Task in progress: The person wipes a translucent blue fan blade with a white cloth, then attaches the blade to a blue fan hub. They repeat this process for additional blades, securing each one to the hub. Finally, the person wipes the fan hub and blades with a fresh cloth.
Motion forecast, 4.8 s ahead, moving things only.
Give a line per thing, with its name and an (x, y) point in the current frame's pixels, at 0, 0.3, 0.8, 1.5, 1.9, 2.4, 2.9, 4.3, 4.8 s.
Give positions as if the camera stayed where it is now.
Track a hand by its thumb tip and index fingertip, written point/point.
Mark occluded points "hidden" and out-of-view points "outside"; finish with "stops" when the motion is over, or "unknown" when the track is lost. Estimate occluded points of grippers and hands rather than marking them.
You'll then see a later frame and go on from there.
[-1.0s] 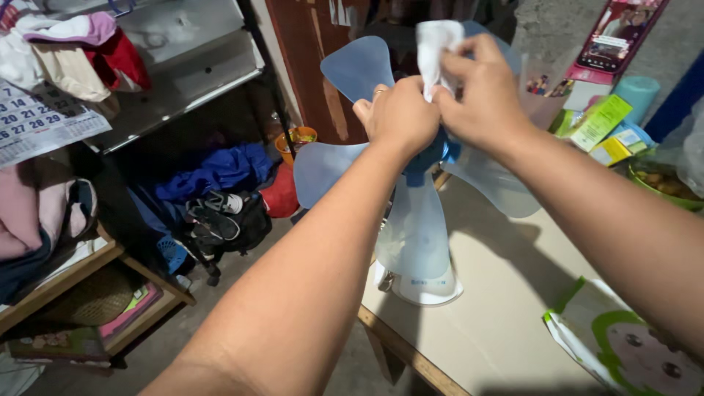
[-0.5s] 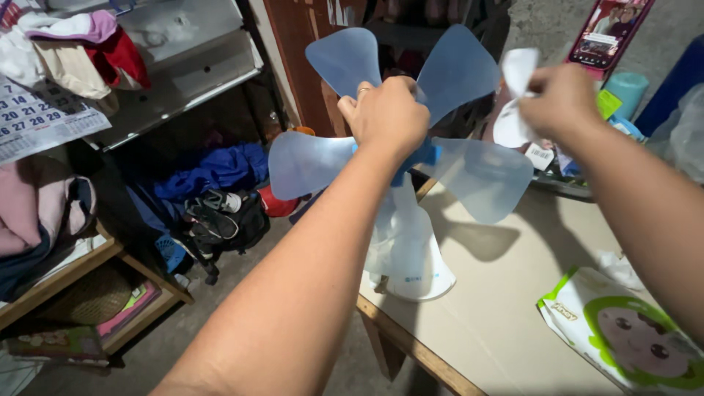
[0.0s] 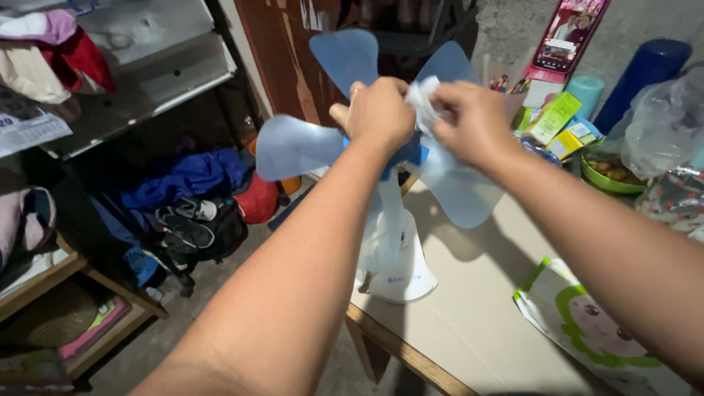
blue five-blade desk fan: (387, 143) (387, 131) (370, 139) (375, 130) (376, 134) (367, 137) (370, 134) (374, 136) (381, 139)
white wiping cloth: (426, 105) (523, 92) (424, 144) (428, 164) (415, 160) (402, 140) (502, 153) (496, 211) (499, 190)
left hand: (407, 107)/(413, 94) (394, 102)/(404, 79) (443, 196)/(430, 173) (414, 176)/(425, 166) (410, 179)/(423, 167) (406, 178)/(423, 170) (441, 197)/(421, 169) (460, 195)/(438, 191) (465, 200)/(458, 206)
right hand: (443, 120)/(441, 105) (550, 90)/(548, 70) (444, 160)/(432, 134) (448, 194)/(426, 173) (445, 186)/(420, 166) (428, 163)/(405, 141) (513, 155)/(503, 135) (468, 187)/(464, 181) (482, 193)/(483, 171)

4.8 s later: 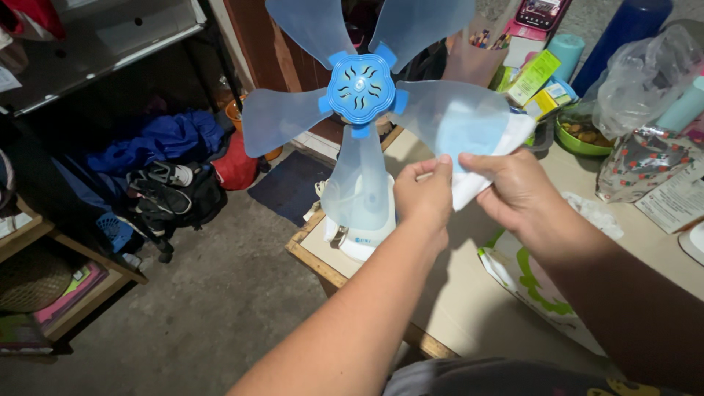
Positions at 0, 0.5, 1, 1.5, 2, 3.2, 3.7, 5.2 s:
blue five-blade desk fan: (361, 97) (367, 99) (373, 98) (378, 89) (378, 89) (376, 95) (381, 93) (407, 89)
white wiping cloth: (482, 148) (500, 175) (509, 82) (398, 190) (399, 187) (385, 191) (394, 193) (426, 149)
left hand: (447, 161)/(440, 167) (366, 158)/(374, 174) (352, 187)/(366, 190) (326, 163)/(375, 162) (328, 167)/(372, 160) (320, 166)/(365, 160) (379, 182)/(396, 179) (412, 190)/(418, 198)
right hand: (465, 152)/(466, 130) (483, 142)/(479, 138) (496, 103)/(499, 83) (388, 246)/(373, 191) (387, 247)/(367, 185) (377, 248)/(354, 193) (406, 219)/(407, 170) (426, 136)/(426, 130)

